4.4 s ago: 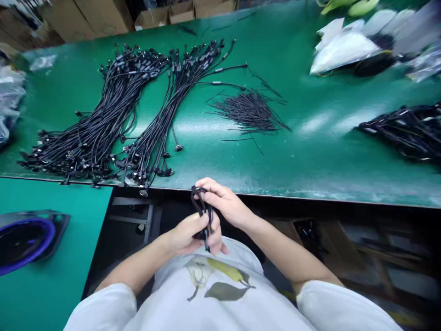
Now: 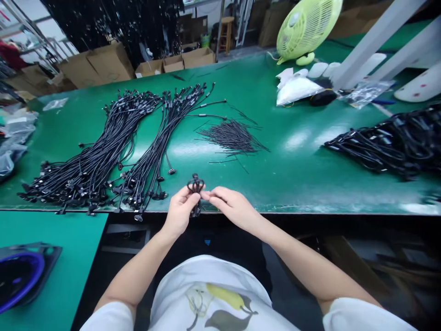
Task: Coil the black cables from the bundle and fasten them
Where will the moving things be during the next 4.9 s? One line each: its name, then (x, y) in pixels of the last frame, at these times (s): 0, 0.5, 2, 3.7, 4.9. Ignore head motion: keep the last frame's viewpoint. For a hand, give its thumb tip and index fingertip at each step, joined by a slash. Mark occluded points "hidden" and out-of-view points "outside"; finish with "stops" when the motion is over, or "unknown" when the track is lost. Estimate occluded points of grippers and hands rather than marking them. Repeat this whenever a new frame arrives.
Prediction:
black cable: (196, 193) (223, 195) (220, 190) hidden hidden
left hand: (200, 193)/(204, 186) (224, 202)/(223, 193) (221, 197)/(218, 181) (139, 170)/(141, 170) (140, 197)/(144, 202)
right hand: (208, 199)/(209, 206) (230, 193)/(237, 196) (227, 198)/(226, 191) (259, 148)/(250, 147) (220, 191)/(223, 194)

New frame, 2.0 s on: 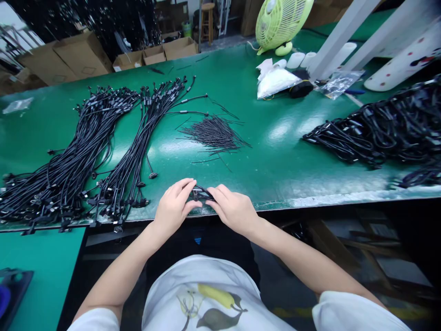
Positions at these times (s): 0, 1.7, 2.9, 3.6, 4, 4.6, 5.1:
black cable: hidden hidden (105, 183) (120, 190) (176, 216) (172, 217) (179, 210)
left hand: (200, 201)/(197, 184) (114, 178)/(117, 177) (109, 213)/(115, 217) (77, 225)/(102, 205) (173, 228)/(182, 231) (153, 202)/(160, 223) (165, 217)/(175, 227)
right hand: (207, 202)/(207, 193) (237, 146)/(229, 145) (196, 197)/(202, 198) (218, 187)/(212, 186) (184, 221)/(186, 217) (176, 205)/(175, 203) (191, 190)/(187, 194)

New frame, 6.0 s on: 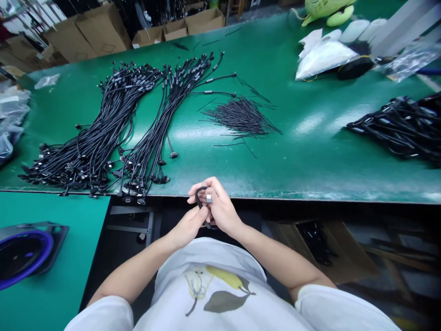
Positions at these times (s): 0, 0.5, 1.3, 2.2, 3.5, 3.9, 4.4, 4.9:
black cable: (205, 203) (210, 218) (214, 212) (206, 204) (212, 234) (202, 224) (181, 202) (211, 228)
left hand: (207, 205)/(207, 220) (220, 233)/(221, 231) (215, 213)/(223, 216) (181, 215)/(190, 221) (199, 243)/(213, 249) (184, 238)/(187, 242) (158, 215)/(173, 203) (206, 238)/(210, 249)
right hand: (208, 184)/(203, 190) (211, 183)/(198, 196) (209, 185)/(208, 186) (275, 221)/(265, 213) (235, 214)/(233, 204) (256, 207)/(249, 204) (249, 220)/(243, 215) (214, 232)/(212, 223)

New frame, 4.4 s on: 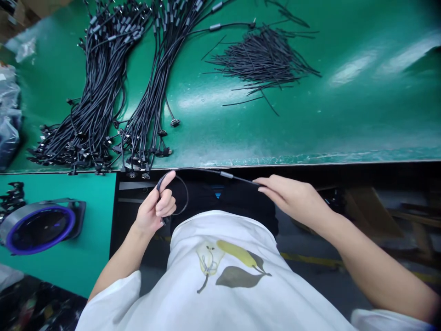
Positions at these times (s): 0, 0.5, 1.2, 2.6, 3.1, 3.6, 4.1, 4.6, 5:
black cable: (185, 175) (219, 199) (219, 204) (224, 204) (229, 191) (212, 164) (209, 154) (215, 150) (211, 145)
black twist tie: hidden hidden hidden hidden hidden hidden (279, 62) (211, 155) (207, 150)
left hand: (160, 189)/(176, 176) (213, 209)/(218, 219) (224, 211)/(227, 221) (233, 196)/(231, 212) (229, 192)/(225, 202) (211, 168)/(213, 182) (208, 156)/(217, 165) (212, 155)/(221, 158) (213, 166)/(219, 174)
right hand: (264, 189)/(256, 184) (222, 203)/(220, 195) (220, 189)/(215, 196) (240, 202)/(237, 202) (232, 195)/(237, 196) (275, 46)/(275, 49) (277, 67)/(275, 71) (223, 161)/(221, 165) (219, 171)/(223, 170)

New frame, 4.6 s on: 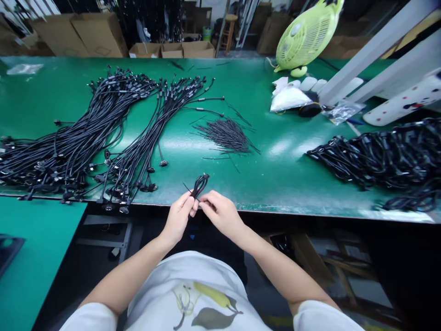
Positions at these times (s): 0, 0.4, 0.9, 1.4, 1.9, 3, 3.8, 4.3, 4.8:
black cable: (197, 191) (195, 187) (192, 181) (189, 175) (183, 188) (204, 211) hidden hidden hidden
black twist tie: (193, 195) (191, 191) (189, 184) (187, 178) hidden hidden hidden hidden hidden
left hand: (195, 195)/(201, 198) (195, 205)/(199, 213) (200, 216)/(198, 220) (178, 171)/(191, 173) (184, 188)/(194, 199) (205, 213)/(208, 208) (192, 242)/(198, 234) (151, 203)/(157, 196) (96, 139)/(102, 143)
right hand: (203, 201)/(201, 204) (200, 210)/(202, 210) (204, 215)/(208, 215) (193, 181)/(192, 187) (198, 195)/(198, 199) (206, 221)/(210, 211) (366, 158)/(377, 145) unknown

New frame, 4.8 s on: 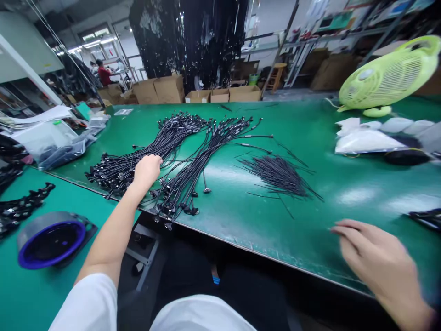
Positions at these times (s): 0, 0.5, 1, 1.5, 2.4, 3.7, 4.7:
black cable: hidden (184, 165) (193, 154) (206, 171) (207, 192) (225, 250) (241, 265)
left hand: (163, 163)/(164, 166) (166, 186)/(169, 183) (165, 185)/(171, 191) (183, 197)/(188, 205) (192, 208)/(201, 206) (232, 261)/(236, 267) (249, 268)/(248, 283)
right hand: (326, 227)/(312, 230) (199, 162)/(195, 164) (232, 116)/(231, 118) (293, 213)/(288, 216) (262, 249)/(264, 252) (221, 238)/(219, 235) (255, 227)/(240, 241)

